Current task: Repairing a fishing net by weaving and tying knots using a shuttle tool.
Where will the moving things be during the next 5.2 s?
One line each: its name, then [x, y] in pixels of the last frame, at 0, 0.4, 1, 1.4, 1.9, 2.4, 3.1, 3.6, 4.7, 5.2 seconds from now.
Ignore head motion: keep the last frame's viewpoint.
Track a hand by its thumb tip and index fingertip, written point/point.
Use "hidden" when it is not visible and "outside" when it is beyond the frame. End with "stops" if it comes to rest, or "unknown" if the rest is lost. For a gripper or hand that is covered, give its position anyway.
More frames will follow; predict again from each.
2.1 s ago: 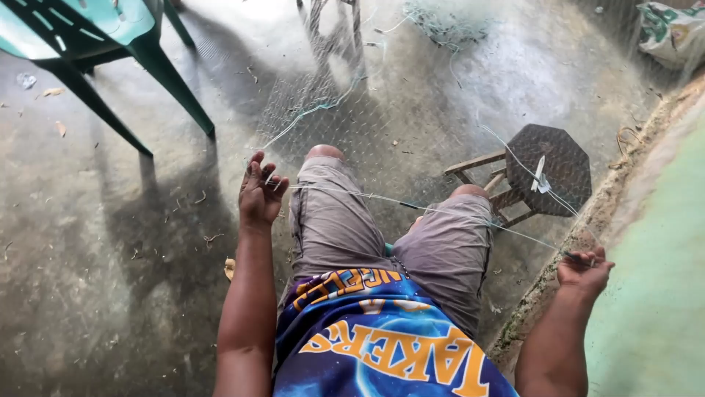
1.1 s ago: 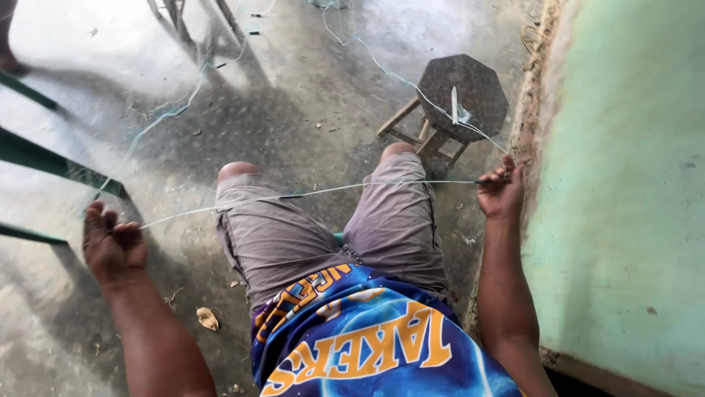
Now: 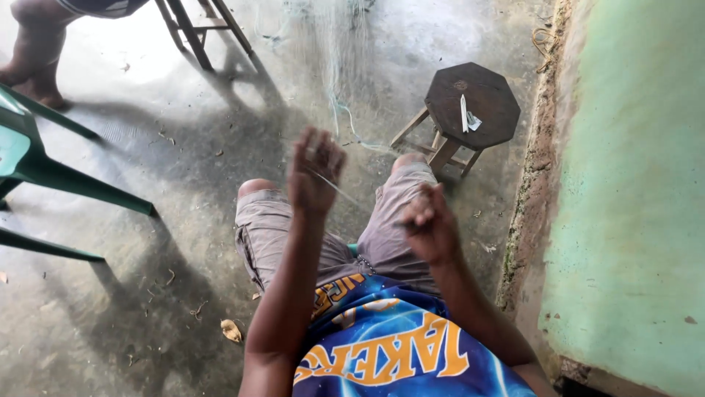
clear fishing net with blue rope: [344, 83] [303, 119] [307, 132] [313, 131] [316, 139] [317, 133] [315, 113] [300, 132] [324, 146] [329, 136]
left hand: [298, 142]/[311, 129] [202, 250]/[211, 220] [206, 227]/[207, 212] [193, 235]/[194, 220] [202, 229]/[208, 217] [252, 223]/[257, 215] [193, 223]/[197, 216] [212, 212]/[216, 200] [257, 237]/[255, 221] [174, 244]/[183, 241]
right hand: [440, 189]/[424, 185] [487, 140]/[487, 130] [500, 169]/[492, 163] [513, 164]/[500, 157] [511, 159]/[492, 156] [473, 155]/[466, 155] [488, 149]/[489, 144] [498, 151]/[495, 146] [493, 157]/[493, 153] [478, 152]/[472, 143]

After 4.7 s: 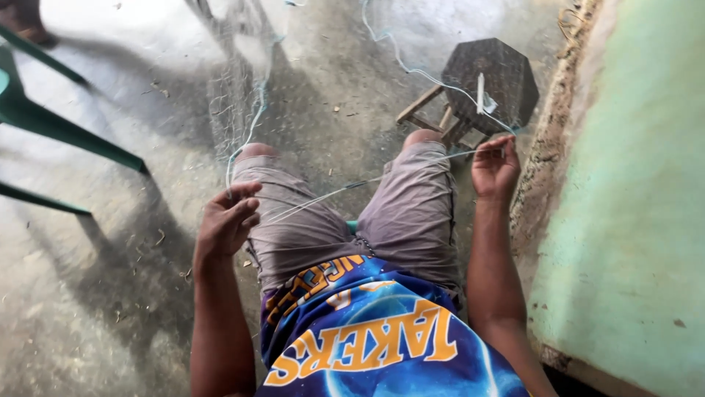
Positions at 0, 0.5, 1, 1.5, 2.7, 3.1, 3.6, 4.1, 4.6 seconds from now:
clear fishing net with blue rope: [336, 110] [344, 100] [349, 89] [369, 64] [331, 83] [332, 91] [333, 96] [330, 96] [340, 89]
left hand: [260, 202]/[257, 186] [171, 203]/[181, 201] [149, 181]/[158, 179] [314, 167]/[364, 171] [196, 173]/[199, 159] [218, 186]/[227, 181] [257, 197]/[258, 200] [277, 188]/[286, 169] [287, 168]/[294, 171]
right hand: [511, 139]/[512, 134] [497, 132]/[491, 122] [501, 136]/[493, 132] [380, 185]/[374, 188] [523, 141]/[520, 146] [508, 131]/[510, 147] [492, 140]/[484, 144] [429, 167]/[427, 162] [439, 161]/[426, 151]

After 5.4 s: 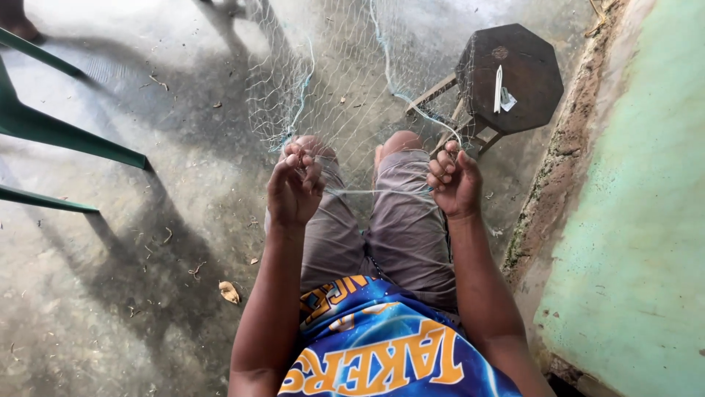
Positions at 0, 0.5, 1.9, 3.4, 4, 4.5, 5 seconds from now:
clear fishing net with blue rope: [350, 94] [361, 72] [355, 55] [363, 39] [356, 37] [345, 36] [334, 39]
left hand: [293, 159]/[298, 151] [318, 131]/[326, 133] [371, 116]/[369, 113] [383, 101]/[382, 108] [363, 107]/[364, 109] [351, 114]/[343, 112] [324, 108]/[319, 110]
right hand: [462, 154]/[452, 146] [460, 152]/[452, 158] [396, 154]/[389, 147] [380, 127]/[380, 127] [375, 124]/[375, 126] [371, 128]/[368, 128] [367, 132]/[364, 128]

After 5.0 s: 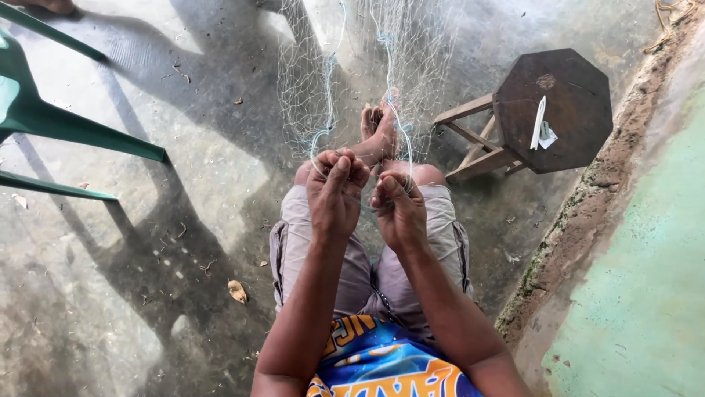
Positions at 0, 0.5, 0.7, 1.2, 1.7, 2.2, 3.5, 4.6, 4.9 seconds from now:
clear fishing net with blue rope: [361, 83] [361, 87] [359, 82] [353, 83] [333, 95] [317, 82] [304, 105] [306, 119] [305, 122]
small metal cutter: [545, 131] [545, 131] [545, 131] [545, 131] [552, 135] [567, 135] [351, 183] stops
left hand: [343, 160]/[337, 160] [315, 163]/[313, 163] [300, 167]/[298, 164] [290, 171]/[290, 168] [315, 172]/[313, 174] [325, 170]/[320, 171] [335, 175]/[335, 177] stops
right hand: [388, 180]/[385, 176] [404, 180]/[392, 171] [517, 156]/[515, 153] [541, 135]/[548, 126] [552, 131]/[557, 127] [581, 117]/[593, 110] [355, 179]/[354, 177] stops

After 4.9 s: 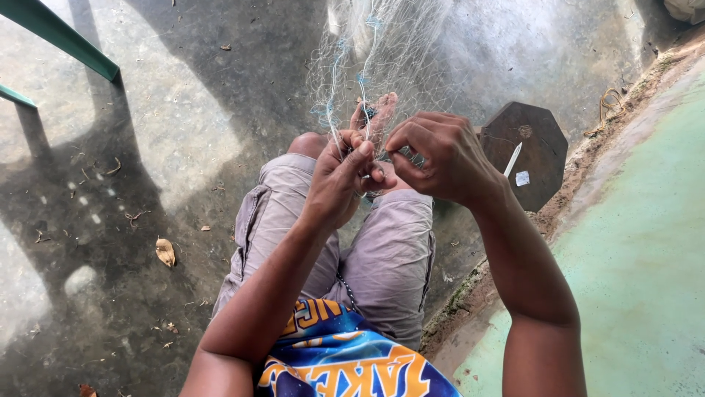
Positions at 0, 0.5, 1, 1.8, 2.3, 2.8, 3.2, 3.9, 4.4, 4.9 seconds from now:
clear fishing net with blue rope: [358, 77] [361, 74] [393, 70] [420, 77] [421, 91] [413, 94] [412, 91] [382, 67] [376, 76] [380, 77]
small metal cutter: [384, 156] [419, 147] [452, 190] [485, 233] [493, 221] [491, 220] [471, 201] [421, 152] [409, 145] [412, 146]
left hand: [365, 143]/[362, 145] [362, 141]/[358, 141] [383, 150]/[382, 147] [370, 113]/[373, 110] [390, 142]/[387, 139] [404, 148]/[399, 145] [406, 153]/[400, 150] [398, 156]/[391, 156] stops
right hand: [390, 151]/[393, 152] [430, 141]/[427, 137] [416, 200]/[412, 193] [483, 237]/[481, 234] [491, 226]/[489, 224] [489, 226]/[486, 223] [471, 201]/[468, 199] [418, 153]/[421, 150] [405, 145]/[407, 148] [410, 144]/[411, 147]

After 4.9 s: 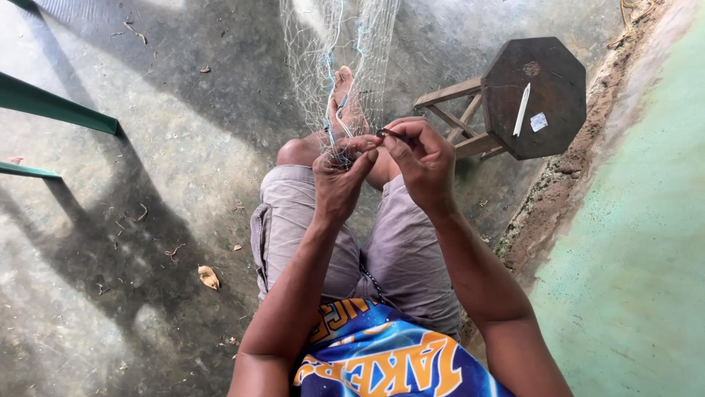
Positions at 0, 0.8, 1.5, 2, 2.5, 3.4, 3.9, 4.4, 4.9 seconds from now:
clear fishing net with blue rope: [339, 72] [332, 74] [332, 74] [331, 75] [330, 77] [349, 59] [378, 59] [378, 65] [362, 60]
small metal cutter: [392, 135] [388, 138] [380, 139] [383, 136] [381, 139] [418, 161] [462, 163] [457, 166] [430, 139]
left hand: [380, 149]/[373, 150] [379, 151]/[372, 153] [375, 150]/[369, 146] [375, 149]/[368, 150] [376, 150]/[369, 152] [381, 153]/[380, 150] [376, 125]/[380, 122] [392, 132]/[379, 131] [405, 147]/[389, 140]
right hand: [389, 134]/[393, 135] [382, 137]/[386, 137] [374, 136]/[377, 137] [381, 135]/[384, 136] [377, 137]/[382, 136] [416, 156]/[411, 159] [464, 169]/[459, 169] [460, 172]/[454, 172] [429, 144]/[430, 141]

